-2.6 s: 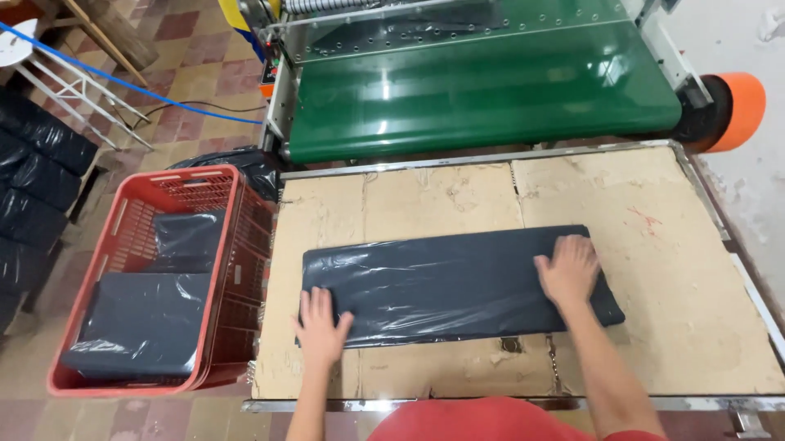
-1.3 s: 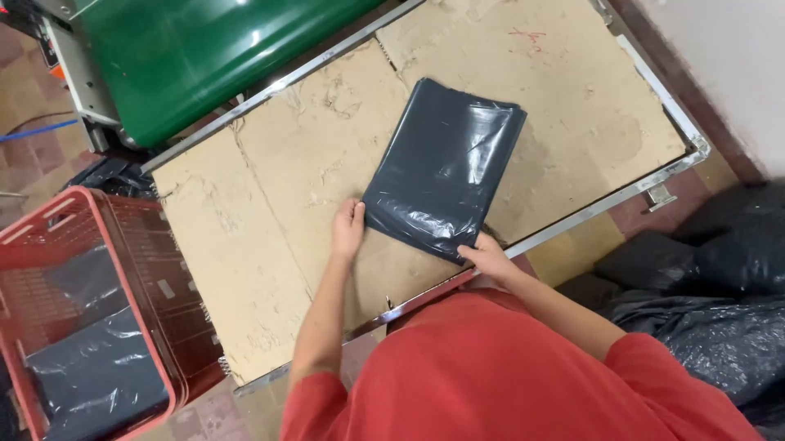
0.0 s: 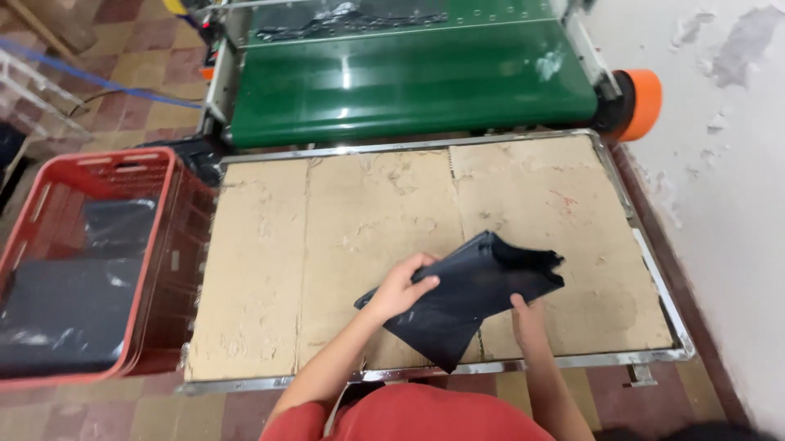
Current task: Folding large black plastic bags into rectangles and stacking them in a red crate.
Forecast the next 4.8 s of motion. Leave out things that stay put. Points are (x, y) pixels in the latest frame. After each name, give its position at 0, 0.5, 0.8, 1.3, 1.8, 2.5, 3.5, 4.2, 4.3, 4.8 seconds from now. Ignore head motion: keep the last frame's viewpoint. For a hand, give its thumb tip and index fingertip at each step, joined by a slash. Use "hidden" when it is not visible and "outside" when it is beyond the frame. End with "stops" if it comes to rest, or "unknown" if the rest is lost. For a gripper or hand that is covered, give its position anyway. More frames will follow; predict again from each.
black plastic bag: (464, 294) (349, 321) (233, 385) outside (16, 197) (137, 222) (122, 228) stops
left hand: (438, 277)/(435, 271) (273, 329)/(257, 315) (209, 393)/(190, 346) outside outside (79, 211)/(72, 210) (100, 206)/(88, 194) (309, 281)/(303, 268) (311, 280)/(307, 268) (318, 285)/(313, 276)
right hand: (512, 293)/(528, 277) (414, 306)/(417, 286) (240, 380)/(240, 347) (241, 277)/(238, 253) (286, 288)/(291, 263) (291, 284)/(296, 259) (294, 289)/(305, 263) (370, 287)/(367, 273) (420, 280)/(419, 267) (476, 279)/(486, 264)

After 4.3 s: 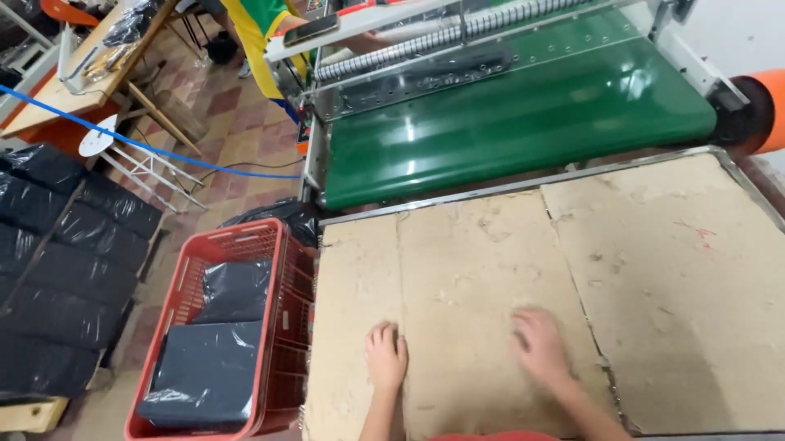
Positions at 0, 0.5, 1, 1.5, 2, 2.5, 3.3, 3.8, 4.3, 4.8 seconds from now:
black plastic bag: (417, 67) (417, 67) (417, 67) (417, 67) (417, 67) (417, 67) (417, 67) (426, 160) (434, 180) (452, 282)
left hand: (401, 338)/(395, 325) (407, 342)/(401, 333) (451, 313)/(446, 313) (450, 310)/(446, 312) (451, 311)/(447, 312) (450, 311)/(446, 312) (445, 224)/(444, 231) (418, 200)/(425, 198) (420, 224)/(425, 230) outside
right hand: (514, 335)/(510, 320) (578, 331)/(588, 314) (578, 329)/(588, 313) (577, 328)/(587, 311) (577, 328)/(587, 311) (576, 327)/(585, 311) (574, 330)/(581, 313) (573, 333)/(579, 315) (587, 264)/(566, 261) (657, 342)/(644, 343)

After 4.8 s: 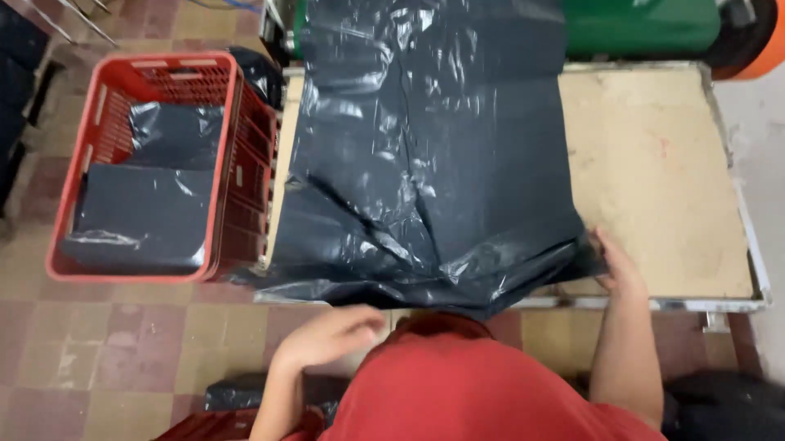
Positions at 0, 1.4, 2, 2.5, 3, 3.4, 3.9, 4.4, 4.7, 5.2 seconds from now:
black plastic bag: (427, 153) (446, 201) (498, 199) (481, 209) (444, 231) (451, 386) (461, 234) (449, 128) (445, 136) (439, 165)
left hand: (381, 329)/(389, 316) (381, 304)/(376, 301) (298, 253)/(270, 253) (291, 262)/(273, 260) (314, 243)/(298, 246) (237, 268)/(228, 246) (199, 158)/(220, 151) (306, 225)/(297, 238) (295, 222)/(298, 217) (294, 254)/(289, 254)
right hand: (601, 223)/(588, 225) (401, 304)/(386, 292) (557, 282)/(576, 274) (567, 274)/(584, 271) (534, 256)/(544, 259) (716, 289)/(746, 241) (745, 181)/(740, 172) (593, 244)/(594, 248) (601, 232)/(605, 236) (595, 273)/(609, 270)

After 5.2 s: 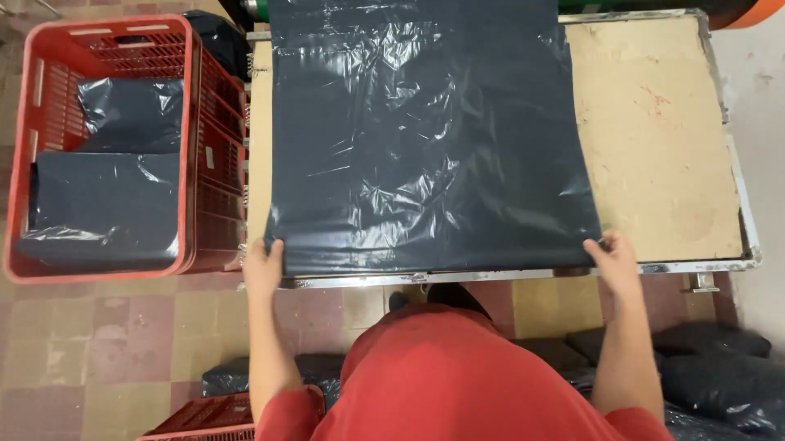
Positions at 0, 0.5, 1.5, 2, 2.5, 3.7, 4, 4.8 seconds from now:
black plastic bag: (427, 141) (428, 136) (431, 129) (427, 122) (433, 134) (438, 153) (444, 160) (436, 164)
left hand: (277, 241)/(271, 241) (400, 259)/(394, 231) (409, 114)/(391, 84) (429, 99)/(417, 71) (303, 47)/(335, 54) (395, 86)/(384, 58) (314, 81)/(311, 72) (306, 236)/(309, 224)
right hand: (587, 240)/(601, 237) (464, 258)/(466, 231) (473, 110)/(491, 82) (533, 10)/(563, 1) (550, 34)/(553, 18) (480, 96)/(485, 62) (539, 72)/(538, 58) (565, 207)/(561, 208)

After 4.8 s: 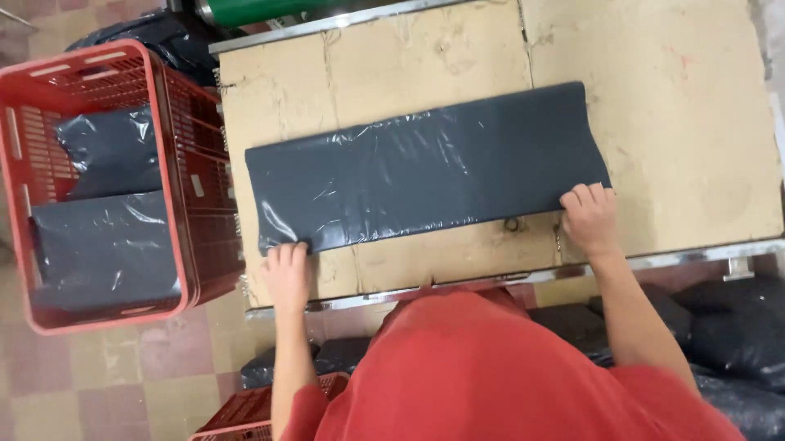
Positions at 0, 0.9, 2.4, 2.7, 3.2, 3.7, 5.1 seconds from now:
black plastic bag: (427, 169) (438, 181) (433, 170) (439, 213) (495, 233) (517, 201) (525, 186)
left hand: (302, 258)/(303, 246) (397, 165)/(388, 133) (322, 252)/(329, 235) (361, 302)/(362, 297) (426, 200)/(430, 208) (400, 206)/(400, 212) (471, 156)/(446, 128)
right hand: (571, 202)/(567, 203) (423, 152)/(428, 124) (407, 251)/(393, 218) (395, 278)/(381, 257) (484, 270)/(488, 261) (507, 262)/(503, 254) (499, 281)/(496, 249)

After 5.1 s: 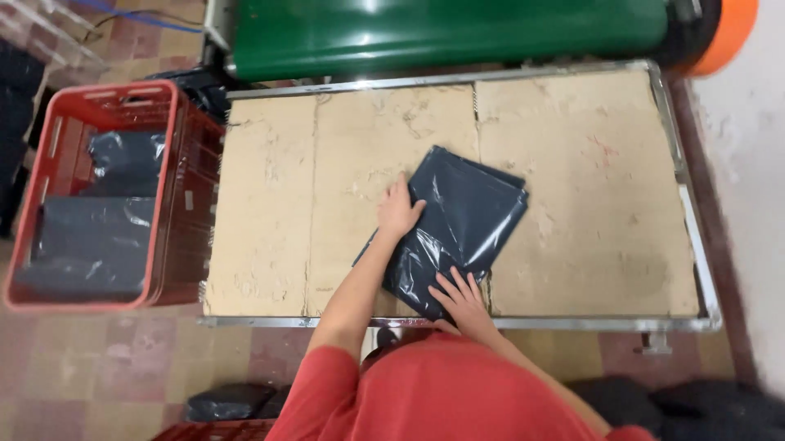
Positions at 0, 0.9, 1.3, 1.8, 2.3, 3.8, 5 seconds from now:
black plastic bag: (448, 227) (148, 267) outside (25, 134) (143, 159) (130, 165) (130, 165)
black plastic bag: outside outside outside outside outside outside (358, 188)
left hand: (423, 204)/(405, 179) (86, 312)/(17, 258) outside outside (90, 139)/(90, 146) (195, 249)/(198, 250) (232, 250)/(238, 244)
right hand: (433, 319)/(431, 286) (259, 240)/(244, 223) (66, 189)/(45, 163) (287, 216)/(286, 221) (287, 214)/(286, 222) (379, 93)/(374, 100) (420, 271)/(427, 278)

